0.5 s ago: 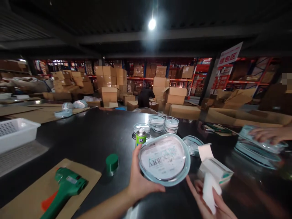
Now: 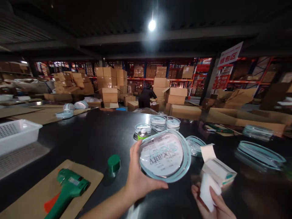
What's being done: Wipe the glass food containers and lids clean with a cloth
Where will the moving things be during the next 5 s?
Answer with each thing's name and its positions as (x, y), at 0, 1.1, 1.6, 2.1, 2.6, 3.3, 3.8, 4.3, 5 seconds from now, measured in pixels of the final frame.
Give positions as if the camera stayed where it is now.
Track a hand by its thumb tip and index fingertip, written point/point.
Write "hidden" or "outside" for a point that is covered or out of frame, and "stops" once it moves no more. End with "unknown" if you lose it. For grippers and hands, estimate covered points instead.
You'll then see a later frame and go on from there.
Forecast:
clear oval container with light blue rim: (165, 156) (171, 168) (174, 171) (173, 181) (171, 189) (171, 189) (170, 186) (173, 188) (173, 188)
white wiping cloth: (209, 190) (223, 196) (231, 212) (211, 198) (187, 187) (180, 192) (184, 189) (189, 187) (164, 186)
left hand: (167, 190)/(139, 141) (169, 202)/(146, 145) (170, 205)/(150, 147) (168, 204)/(155, 157) (164, 203)/(156, 166) (167, 203)/(157, 167) (166, 201)/(157, 167) (167, 202)/(157, 167) (166, 202)/(159, 168)
right hand: (202, 192)/(205, 185) (219, 191)/(217, 183) (223, 210)/(213, 199) (207, 195)/(197, 189) (193, 200)/(182, 190) (189, 201)/(182, 201) (188, 201)/(182, 198) (187, 196)/(180, 191) (169, 191)/(166, 184)

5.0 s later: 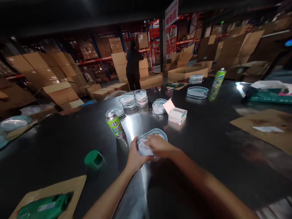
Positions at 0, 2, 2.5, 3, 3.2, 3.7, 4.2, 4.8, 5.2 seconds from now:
clear oval container with light blue rim: (152, 144) hidden (126, 132) (138, 137) (141, 139) (138, 136) (139, 136) (158, 157) (157, 156)
white wiping cloth: (145, 147) (139, 164) (139, 162) (136, 171) (137, 173) (145, 169) (169, 146) (188, 165) (186, 166)
right hand: (149, 147)/(146, 144) (129, 154)/(125, 163) (130, 162)/(133, 156) (131, 160)/(133, 153) (134, 158)/(134, 150) (140, 167)/(143, 162) (161, 145)/(162, 141) (176, 166)/(180, 159) (175, 167)/(178, 162)

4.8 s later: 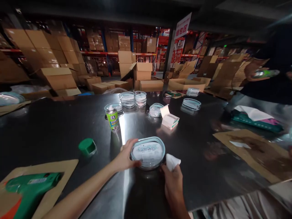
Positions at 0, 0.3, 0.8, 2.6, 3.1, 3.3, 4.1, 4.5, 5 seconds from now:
clear oval container with light blue rim: (148, 153) (148, 151) (145, 154) (141, 147) (143, 143) stops
white wiping cloth: (172, 162) (170, 163) (170, 162) (151, 152) (144, 168) (152, 156) (152, 157) (147, 153) (149, 151)
left hand: (139, 163)/(138, 141) (152, 165)/(152, 160) (148, 161)/(150, 160) (143, 163)/(144, 143) (141, 176)/(143, 126) (146, 168)/(146, 126) (140, 164)/(148, 129) (140, 163)/(149, 129) (141, 165)/(150, 130)
right hand: (161, 162)/(166, 157) (161, 163)/(164, 160) (163, 166)/(165, 161) (151, 155)/(149, 150) (143, 160)/(141, 156) (152, 151)/(149, 146) (150, 160)/(156, 156) (149, 156)/(150, 151) (149, 159)/(147, 152)

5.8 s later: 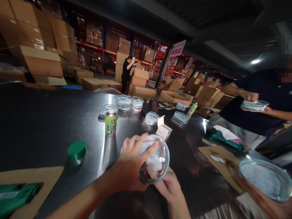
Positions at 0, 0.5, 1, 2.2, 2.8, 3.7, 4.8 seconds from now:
clear oval container with light blue rim: (148, 158) (148, 156) (148, 159) (148, 159) (151, 163) (162, 141) (143, 138)
white wiping cloth: (154, 167) (161, 165) (159, 170) (152, 167) (173, 193) (191, 155) (174, 156)
left hand: (143, 179)/(157, 143) (148, 178)/(155, 140) (150, 182)/(156, 141) (147, 181)/(156, 141) (144, 190)/(156, 141) (142, 149)/(136, 124) (144, 143)/(145, 147)
right hand: (157, 171)/(156, 168) (158, 172)/(159, 170) (158, 177)/(157, 172) (152, 174)/(152, 166) (176, 190)/(182, 203) (180, 149)/(182, 145) (172, 154)/(171, 152)

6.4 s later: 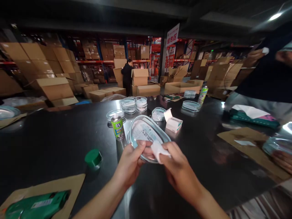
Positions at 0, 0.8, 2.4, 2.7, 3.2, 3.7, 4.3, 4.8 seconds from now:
clear oval container with light blue rim: (149, 139) (149, 139) (139, 126) (143, 130) (141, 129) (138, 127) (139, 131) (140, 132)
white wiping cloth: (159, 150) (156, 158) (186, 142) (172, 135) (174, 126) (172, 124) (174, 127) (174, 128)
left hand: (147, 139)/(150, 143) (147, 139)/(148, 145) (127, 127)/(134, 122) (127, 129)/(136, 127) (131, 129)/(130, 132) (138, 140)/(139, 140) (135, 147)/(146, 138) (140, 146)/(143, 137)
right hand: (163, 161)/(156, 165) (160, 163)/(152, 164) (184, 142)/(182, 138) (172, 129)/(169, 124) (159, 125)/(167, 120) (161, 121)/(167, 116) (162, 126)/(168, 120) (163, 127)/(168, 122)

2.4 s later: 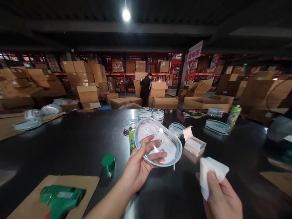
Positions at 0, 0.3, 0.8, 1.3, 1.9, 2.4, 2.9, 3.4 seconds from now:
clear oval container with light blue rim: (158, 142) (162, 147) (159, 146) (156, 142) (158, 148) (159, 148) (185, 147) (182, 149)
white wiping cloth: (212, 173) (194, 160) (197, 149) (195, 147) (198, 151) (196, 152) (220, 157) (191, 182)
left hand: (146, 141)/(153, 137) (147, 143)/(155, 142) (150, 144)/(148, 146) (156, 157)/(157, 157) (153, 164)/(166, 157) (158, 164)/(162, 155) (156, 160)/(157, 153) (157, 157)/(158, 156)
right hand: (209, 172)/(207, 167) (195, 153)/(190, 146) (179, 145)/(189, 141) (182, 141)/(189, 137) (183, 148)/(190, 141) (184, 149)/(190, 144) (212, 153)/(210, 149) (205, 153)/(198, 149)

